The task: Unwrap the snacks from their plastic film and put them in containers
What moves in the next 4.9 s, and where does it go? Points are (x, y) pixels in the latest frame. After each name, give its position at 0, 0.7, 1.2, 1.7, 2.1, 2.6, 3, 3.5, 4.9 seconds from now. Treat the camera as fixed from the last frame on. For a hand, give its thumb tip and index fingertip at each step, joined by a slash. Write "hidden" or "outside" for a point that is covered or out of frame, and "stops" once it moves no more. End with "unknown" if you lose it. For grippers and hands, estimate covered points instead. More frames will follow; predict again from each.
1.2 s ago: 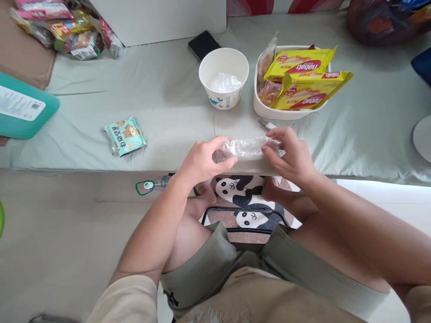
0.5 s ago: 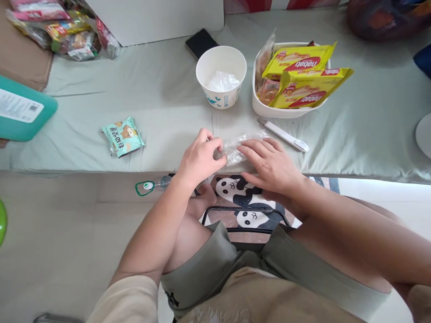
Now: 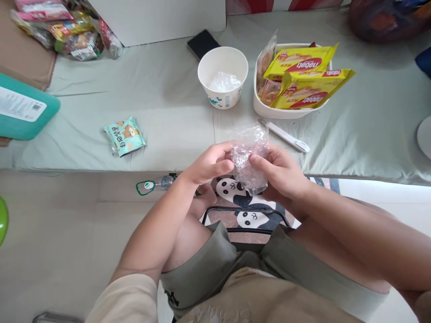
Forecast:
clear plastic film: (249, 160) (248, 152) (245, 129) (213, 61) (222, 84) (219, 87) (225, 93) (209, 79) (225, 93)
left hand: (246, 161)/(246, 156) (233, 133)/(234, 139) (240, 131)/(236, 115) (205, 76)/(211, 74) (218, 93)/(228, 92) (219, 98)/(224, 93) (217, 84)/(222, 83) (217, 94)/(224, 100) (232, 95)/(226, 98)
right hand: (249, 155)/(246, 158) (256, 134)/(255, 139) (248, 133)/(261, 109) (240, 145)/(238, 132) (242, 138)/(242, 129) (240, 141)/(239, 133) (240, 141)/(239, 133) (242, 139)/(240, 132) (242, 135)/(242, 127)

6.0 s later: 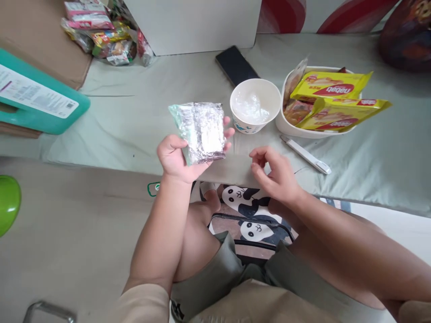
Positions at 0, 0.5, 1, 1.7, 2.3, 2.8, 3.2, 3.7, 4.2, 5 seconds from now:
mint green and brown snack packet bundle: (200, 132) (232, 125) (240, 125) (275, 140) (243, 124) (272, 152) (274, 152) (274, 155) (268, 146) (284, 153)
clear plastic film: (204, 132) (233, 126) (239, 128) (272, 142) (241, 123) (270, 153) (272, 153) (273, 157) (273, 152) (280, 163)
white utility knife: (306, 154) (302, 148) (292, 147) (291, 156) (295, 153) (306, 154) (319, 155) stops
left hand: (208, 127)/(220, 118) (231, 131)/(242, 104) (239, 131)/(246, 102) (280, 148)/(269, 112) (245, 123)/(244, 100) (274, 142)/(272, 125) (280, 140)/(278, 124) (282, 146)/(281, 133) (263, 123)/(268, 118) (278, 157)/(280, 130)
right hand: (254, 164)/(250, 161) (308, 154)/(306, 146) (301, 141)/(303, 132) (296, 155)/(283, 172) (295, 156)/(298, 155) (289, 162)/(281, 159) (283, 168)/(279, 164) (282, 162)/(284, 161) (285, 194)/(287, 202) (286, 164)/(293, 174)

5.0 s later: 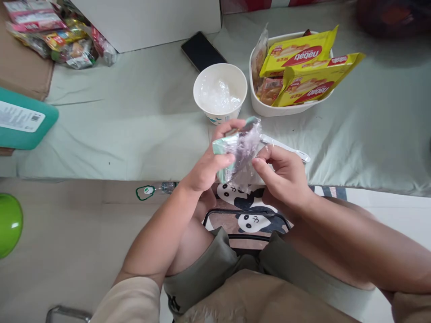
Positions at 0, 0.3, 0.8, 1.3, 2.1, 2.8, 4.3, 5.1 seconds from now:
mint green and brown snack packet bundle: (238, 151) (191, 126) (195, 136) (233, 164) (244, 156) (237, 154) (246, 154) (245, 152)
clear plastic film: (244, 160) (220, 145) (215, 165) (232, 188) (256, 179) (246, 156) (219, 163) (214, 151)
left hand: (235, 155)/(238, 124) (185, 126)/(181, 96) (188, 124)/(198, 105) (238, 143)/(256, 146) (246, 147)/(249, 145) (220, 142)/(224, 147) (203, 129)/(204, 132) unknown
right hand: (252, 159)/(261, 170) (256, 162)/(263, 174) (266, 156)/(273, 162) (267, 151)/(270, 155) (260, 148)/(272, 157) (243, 158)/(229, 157) (310, 133)/(294, 124) (243, 171)/(231, 159)

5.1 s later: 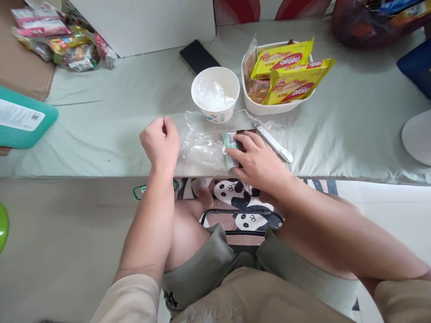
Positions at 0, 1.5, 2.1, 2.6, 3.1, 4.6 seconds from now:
mint green and brown snack packet bundle: (238, 147) (266, 132) (271, 120) (297, 88) (384, 13) (270, 58)
clear plastic film: (210, 146) (233, 147) (234, 151) (235, 150) (239, 142) (242, 140)
right hand: (237, 165)/(226, 154) (274, 129)/(259, 121) (288, 114)/(277, 111) (326, 90)/(321, 80) (421, 23)/outside (300, 47)/(289, 53)

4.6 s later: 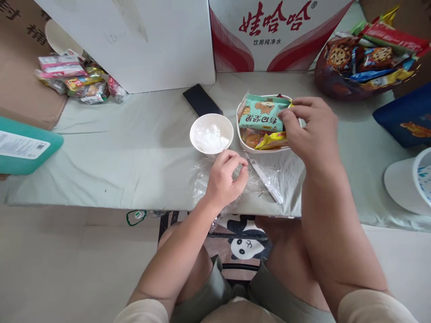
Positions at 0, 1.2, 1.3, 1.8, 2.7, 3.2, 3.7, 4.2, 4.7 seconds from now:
clear plastic film: (239, 182) (239, 182) (239, 182) (231, 187) (218, 191) (221, 198) (214, 196) (216, 197) (219, 195)
left hand: (242, 167)/(247, 168) (240, 170)/(245, 171) (238, 172)/(243, 170) (220, 185)/(226, 171) (196, 198)/(200, 169) (201, 214)/(199, 182) (186, 215)/(192, 215) (179, 219)/(184, 199) (177, 216)/(179, 219)
right hand: (289, 112)/(279, 114) (259, 122)/(253, 134) (260, 126)/(252, 133) (247, 206)/(227, 191) (242, 195)/(238, 177) (254, 192)/(246, 177) (237, 233)/(238, 232) (265, 190)/(272, 189) (262, 182)/(268, 184)

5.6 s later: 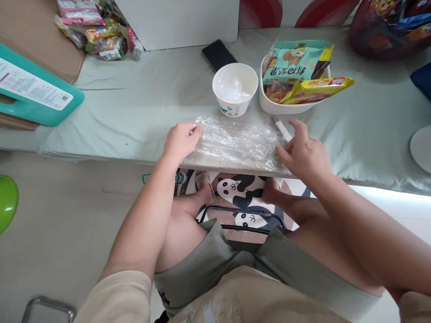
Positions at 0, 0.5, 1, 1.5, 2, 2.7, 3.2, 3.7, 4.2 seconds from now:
clear plastic film: (236, 144) (235, 141) (247, 148) (255, 145) (254, 145) (242, 156) (256, 149) (262, 149) (257, 152)
left hand: (202, 127)/(196, 141) (203, 133)/(193, 124) (224, 157)/(228, 140) (221, 157)/(231, 142) (221, 157)/(230, 141) (222, 143)/(224, 133) (221, 156)/(231, 141) (244, 157)/(240, 166) (238, 155)/(230, 172)
right hand: (281, 146)/(286, 123) (253, 164)/(244, 158) (276, 148)/(262, 151) (233, 187)/(222, 183) (236, 183)/(229, 185) (247, 179)/(236, 177) (266, 171)/(263, 176) (271, 159)/(275, 141) (275, 158)/(285, 131)

